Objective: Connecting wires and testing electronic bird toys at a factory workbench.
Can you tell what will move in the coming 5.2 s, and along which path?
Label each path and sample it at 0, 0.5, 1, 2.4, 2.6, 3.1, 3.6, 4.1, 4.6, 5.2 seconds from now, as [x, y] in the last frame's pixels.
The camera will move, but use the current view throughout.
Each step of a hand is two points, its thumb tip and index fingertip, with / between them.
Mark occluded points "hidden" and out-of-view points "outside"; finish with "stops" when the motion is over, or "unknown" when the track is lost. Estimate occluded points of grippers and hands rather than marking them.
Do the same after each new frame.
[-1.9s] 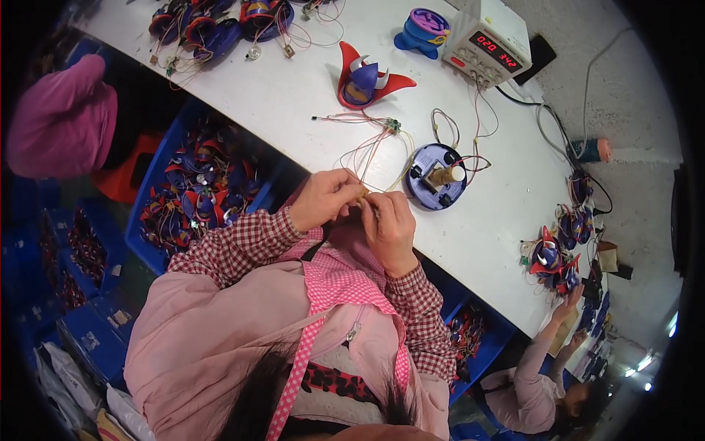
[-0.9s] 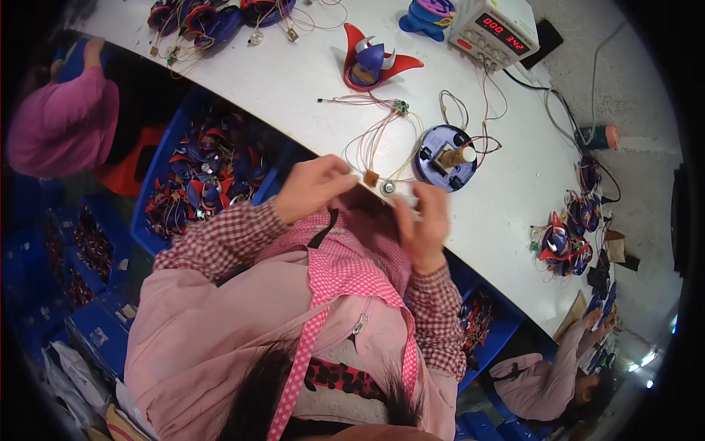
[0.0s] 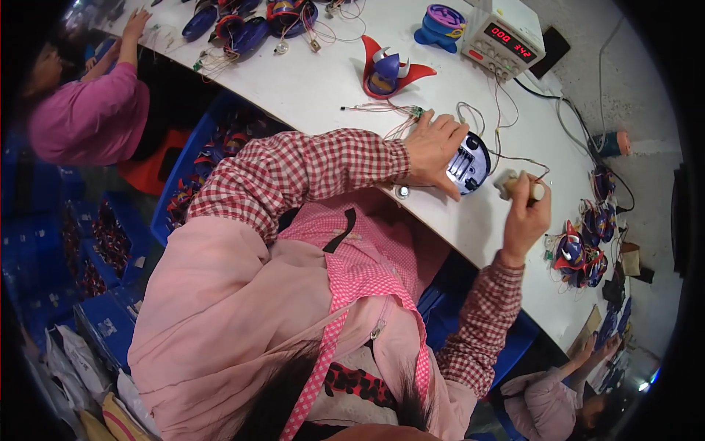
purple horned toy head with red collar: [386, 72] [387, 71] [392, 68] [292, 160] [164, 153] [183, 134] hidden hidden hidden hidden
round purple toy base: [466, 164] [460, 163] [460, 163] [338, 187] [204, 155] [205, 141] hidden hidden hidden hidden
wire harness with small circuit boards: [403, 119] [403, 119] [396, 135] [262, 208] [190, 199] hidden hidden hidden hidden hidden
tan power test plug with leads: [518, 189] [517, 205] stops
purple horned toy head with red collar: [569, 248] [569, 248] [569, 248] [569, 248] [569, 248] [569, 248] [569, 248] [569, 248] [578, 267] [595, 262]
wire harness with small circuit boards: hidden hidden hidden hidden hidden hidden hidden [550, 251] [556, 261] [564, 275]
left hand: [454, 192]/[463, 131] [392, 90]/[359, 52] [406, 94]/[386, 67] [313, 180]/[307, 139] [177, 161]/[176, 135] [194, 136]/[181, 130] [211, 111]/[216, 104] [248, 132]/[243, 121] [555, 282]/[586, 258] [581, 289]/[587, 253]
right hand: [519, 176]/[521, 177] [519, 182]/[530, 176] [427, 126]/[434, 118] [369, 174]/[367, 145] [373, 168]/[375, 153] [383, 159]/[387, 149] [365, 166]/[365, 156] [568, 289]/[567, 286] [564, 265]/[562, 264] [560, 290]/[557, 288]

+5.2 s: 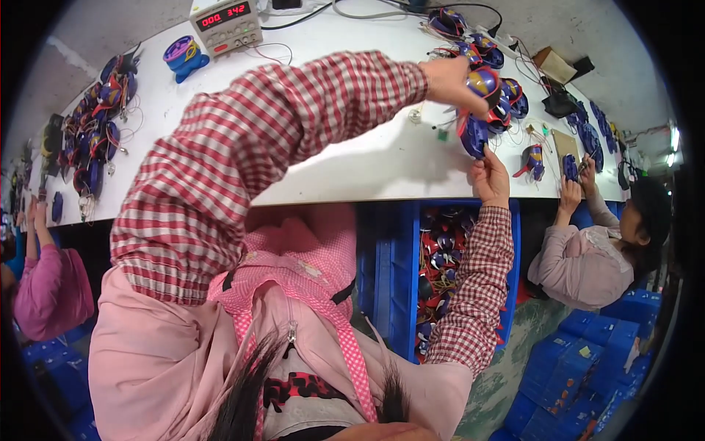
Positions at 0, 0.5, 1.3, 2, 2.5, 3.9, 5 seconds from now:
tan power test plug with leads: [324, 116] [324, 116] [324, 116] [299, 110] [258, 146] [260, 137] [260, 137]
purple horned toy head with red collar: [483, 85] [452, 82] [189, 127] [168, 128] [168, 128] [178, 125] [174, 140]
round purple toy base: [474, 137] [500, 153] [276, 142] [264, 143] [255, 149] [263, 142] [263, 142]
wire harness with small circuit boards: [438, 127] [389, 198] [198, 168] [162, 164] [162, 164] [202, 175] [201, 169]
left hand: [482, 120]/[463, 86] [387, 175]/[419, 62] [173, 145]/[186, 113] [255, 130]/[250, 124] [245, 131]/[246, 122] [187, 141]/[166, 117] [160, 172]/[159, 164]
right hand: [488, 147]/[483, 147] [517, 168]/[514, 163] [300, 154]/[304, 155] [297, 99]/[300, 97] [248, 152]/[251, 141] [196, 188]/[200, 170] [205, 177]/[211, 169]

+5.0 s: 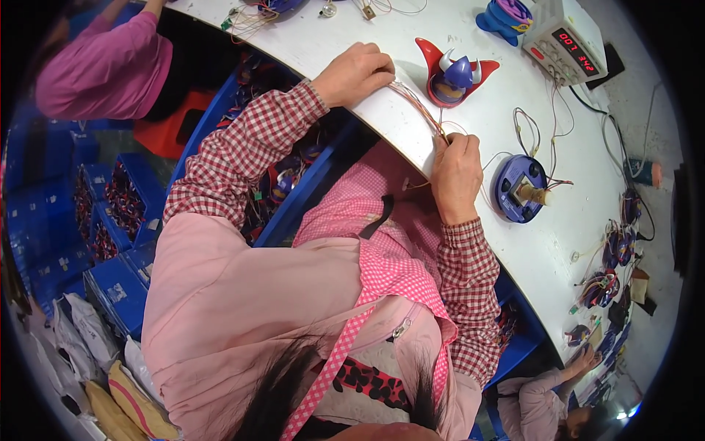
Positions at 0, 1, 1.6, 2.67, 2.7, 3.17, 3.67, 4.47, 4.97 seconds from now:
wire harness with small circuit boards: [430, 119] [444, 151] [455, 156] [449, 151] [450, 151] [451, 150] [451, 151] [458, 148] [432, 132]
left hand: [390, 79]/[391, 67] [395, 155]/[403, 148] [405, 165]/[410, 157] [400, 183]/[408, 177] [400, 183]/[408, 177] [400, 182]/[408, 177] [400, 183]/[408, 178] [412, 189]/[415, 169] [501, 219]/[531, 162]
right hand: [439, 140]/[450, 141] [397, 193]/[399, 192] [424, 230]/[426, 221] [410, 198]/[418, 195] [410, 197]/[417, 195] [411, 197]/[419, 195] [411, 198]/[419, 196] [423, 202]/[433, 196] [531, 195]/[543, 190]

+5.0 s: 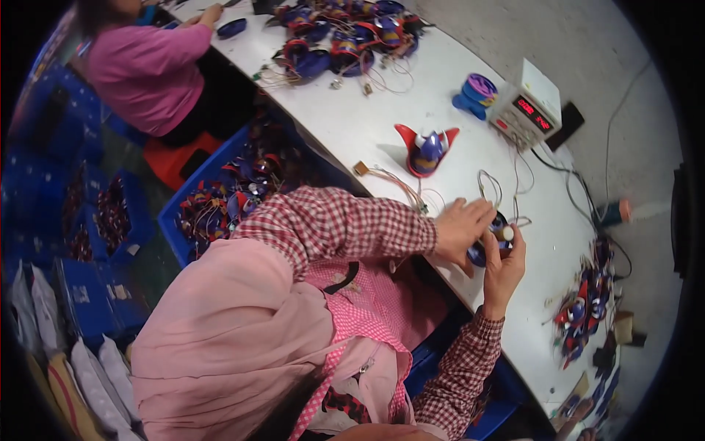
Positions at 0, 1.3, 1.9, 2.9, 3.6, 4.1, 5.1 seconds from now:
tan power test plug with leads: [502, 235] [524, 258] stops
purple horned toy head with red collar: [426, 151] [439, 150] [471, 168] [415, 133] hidden hidden hidden
round purple toy base: [489, 240] [479, 225] [479, 225] [421, 166] hidden hidden hidden
wire harness with small circuit boards: [405, 191] [420, 206] [475, 212] [396, 204] hidden hidden hidden
left hand: [469, 267]/[493, 210] [441, 172]/[419, 137] [469, 186]/[473, 171] [415, 152]/[431, 131] [239, 37]/[245, 29] [295, 16]/[295, 5] [567, 298]/[588, 284]
right hand: [494, 235]/[505, 231] [416, 214]/[423, 205] [485, 221]/[483, 216] [477, 157]/[476, 145] [413, 242]/[413, 236] [571, 332]/[567, 333] [566, 317]/[564, 316]

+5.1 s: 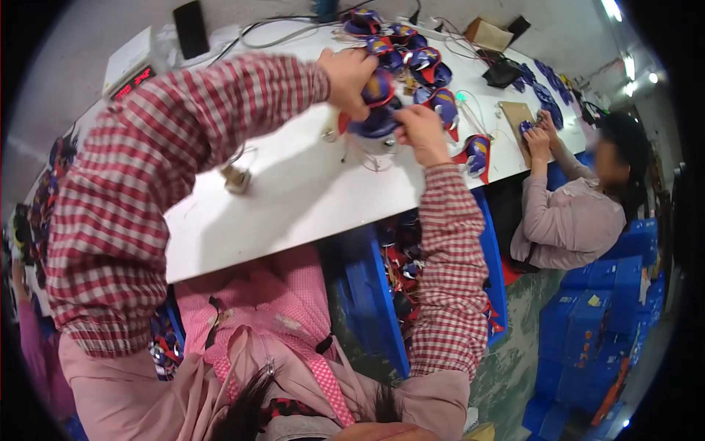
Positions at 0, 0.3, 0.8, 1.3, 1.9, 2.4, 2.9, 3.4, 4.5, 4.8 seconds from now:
tan power test plug with leads: [235, 179] [235, 179] [235, 179] [235, 179] [241, 175] [182, 202] [181, 213] [168, 222] stops
purple horned toy head with red collar: [374, 88] [399, 15] [59, 274] [115, 199] [112, 217] [112, 217] [112, 217] [112, 217] [128, 206] [134, 205]
round purple toy base: [377, 121] [431, 127] [306, 234] [207, 207] [202, 206] [197, 207] [193, 209] [159, 235] stops
wire harness with small circuit boards: [355, 149] [320, 148] hidden [107, 288] [110, 291] [110, 291] [110, 291] [110, 291] [130, 261] [135, 256]
left hand: [356, 111]/[366, 70] [378, 63]/[405, 12] [79, 250]/[55, 194] [116, 206]/[131, 181] [144, 208]/[151, 188] [191, 188]/[185, 176] [190, 187]/[192, 175] [100, 190]/[94, 179] [134, 209]/[147, 196] [139, 212]/[154, 200]
right hand: [395, 115]/[395, 116] [456, 136]/[460, 142] [356, 232]/[352, 229] [229, 212]/[236, 212] [250, 159]/[268, 140] [196, 197]/[198, 184] [197, 206]/[196, 195] [204, 213]/[202, 190] [149, 244]/[153, 229] [147, 245]/[156, 232]

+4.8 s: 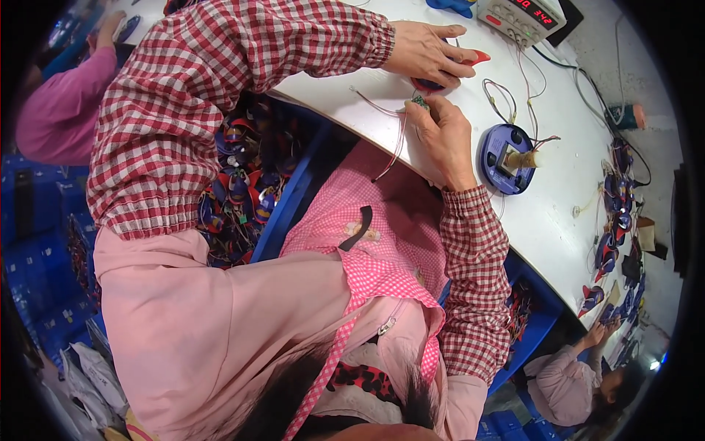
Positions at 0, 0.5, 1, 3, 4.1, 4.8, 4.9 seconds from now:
wire harness with small circuit boards: [413, 109] [412, 118] [419, 126] [402, 116] stops
left hand: [423, 71]/[453, 85] [418, 68]/[455, 87] [371, 152]/[378, 123] [410, 193]/[416, 183] [412, 191]/[417, 183] [423, 184]/[433, 184] [425, 185]/[435, 185]
right hand: [410, 107]/[421, 105] [410, 106]/[419, 109] [482, 163]/[491, 153] [462, 187]/[467, 175] [464, 181]/[469, 169] [432, 200]/[438, 193] [432, 200]/[438, 193]

